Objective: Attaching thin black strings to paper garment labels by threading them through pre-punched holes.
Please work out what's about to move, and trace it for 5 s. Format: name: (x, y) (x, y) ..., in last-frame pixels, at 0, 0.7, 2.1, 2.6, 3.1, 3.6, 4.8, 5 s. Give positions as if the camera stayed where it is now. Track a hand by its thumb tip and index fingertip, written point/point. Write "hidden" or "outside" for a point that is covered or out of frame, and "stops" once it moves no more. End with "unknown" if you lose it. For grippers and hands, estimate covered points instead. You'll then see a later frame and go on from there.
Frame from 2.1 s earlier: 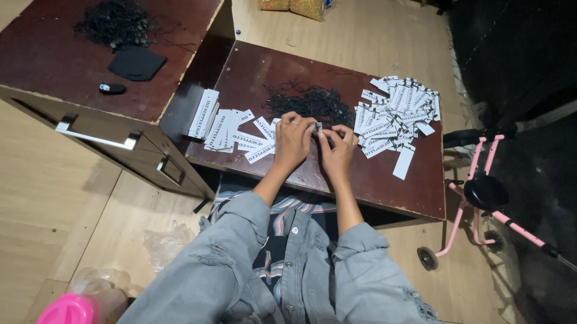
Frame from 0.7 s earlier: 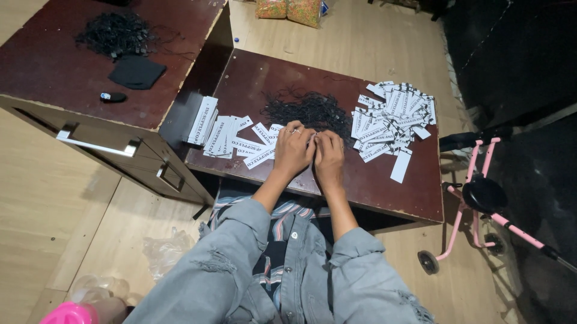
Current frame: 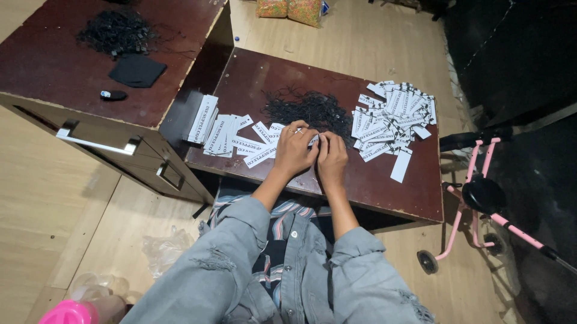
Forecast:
white printed paper label: (313, 140) (315, 140) (313, 136) (316, 138) (312, 143) (314, 151) (316, 152) (318, 153)

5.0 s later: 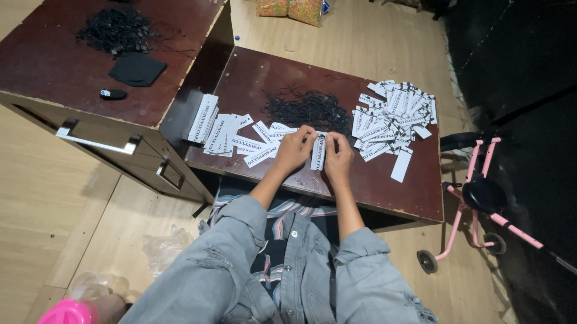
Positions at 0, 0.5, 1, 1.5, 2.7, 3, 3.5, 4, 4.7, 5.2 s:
white printed paper label: (318, 152) (314, 143) (353, 130) (361, 124) hidden hidden hidden hidden hidden hidden
thin black string: (321, 135) (314, 127) (363, 120) hidden hidden hidden hidden hidden hidden hidden
left hand: (316, 133)/(314, 136) (307, 127)/(307, 128) (308, 126)/(308, 127) (307, 127)/(308, 126) (308, 128)/(307, 125) (318, 136)/(318, 135) (318, 136)/(315, 137) (299, 122)/(297, 128) (290, 122)/(283, 111) (298, 124)/(299, 120)
right hand: (329, 134)/(327, 135) (316, 139)/(318, 139) (349, 138)/(355, 133) (355, 144)/(380, 142) (320, 141)/(321, 141) (321, 138)/(322, 138) (323, 138)/(323, 137) (332, 135)/(333, 134) (345, 139)/(345, 133) (315, 137)/(310, 127)

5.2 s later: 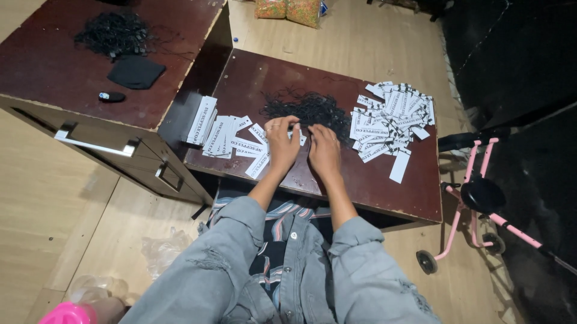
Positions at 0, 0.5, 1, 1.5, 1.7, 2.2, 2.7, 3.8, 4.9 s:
left hand: (297, 126)/(297, 121) (311, 133)/(305, 122) (312, 136)/(306, 135) (309, 133)/(304, 134) (309, 134)/(305, 135) (320, 148)/(324, 141) (316, 139)/(315, 138) (319, 143)/(319, 136) (294, 139)/(284, 131)
right hand: (313, 138)/(308, 128) (345, 148)/(340, 141) (348, 146)/(347, 141) (348, 149)/(348, 140) (349, 146)/(351, 138) (328, 145)/(327, 139) (361, 147)/(362, 143) (322, 147)/(321, 140) (324, 146)/(323, 142)

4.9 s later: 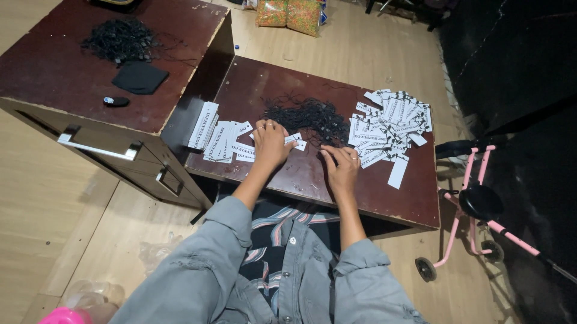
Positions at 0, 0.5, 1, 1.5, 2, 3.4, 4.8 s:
white printed paper label: (288, 140) (292, 142) (301, 141) (313, 137) (315, 142) (310, 147) (306, 142)
left hand: (294, 145)/(284, 137) (305, 150)/(295, 137) (308, 144)/(292, 124) (314, 139)/(317, 133) (312, 144)/(322, 136) (311, 146)/(320, 138) (307, 141)/(310, 136)

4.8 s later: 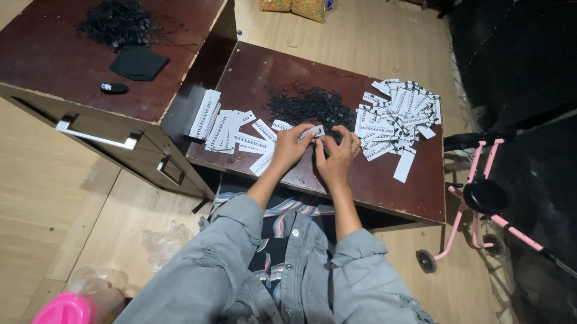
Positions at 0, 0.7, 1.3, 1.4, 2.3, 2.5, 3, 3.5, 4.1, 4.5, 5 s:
white printed paper label: (311, 133) (321, 144) (311, 134) (310, 133) (322, 143) (322, 143) (315, 135) (310, 132) (311, 136) stops
left hand: (313, 132)/(316, 127) (320, 143)/(329, 137) (315, 133)/(320, 125) (314, 132)/(317, 125) (321, 140)/(329, 135) (321, 141)/(328, 135) (321, 134)/(324, 125) (313, 131)/(316, 123) (316, 135)/(317, 128) (317, 138)/(321, 132) (321, 142)/(323, 131)
right hand: (318, 141)/(321, 142) (335, 134)/(335, 135) (321, 141)/(324, 143) (319, 143)/(323, 143) (331, 136)/(331, 136) (334, 135)/(334, 134) (326, 140)/(327, 136) (320, 141)/(321, 141) stops

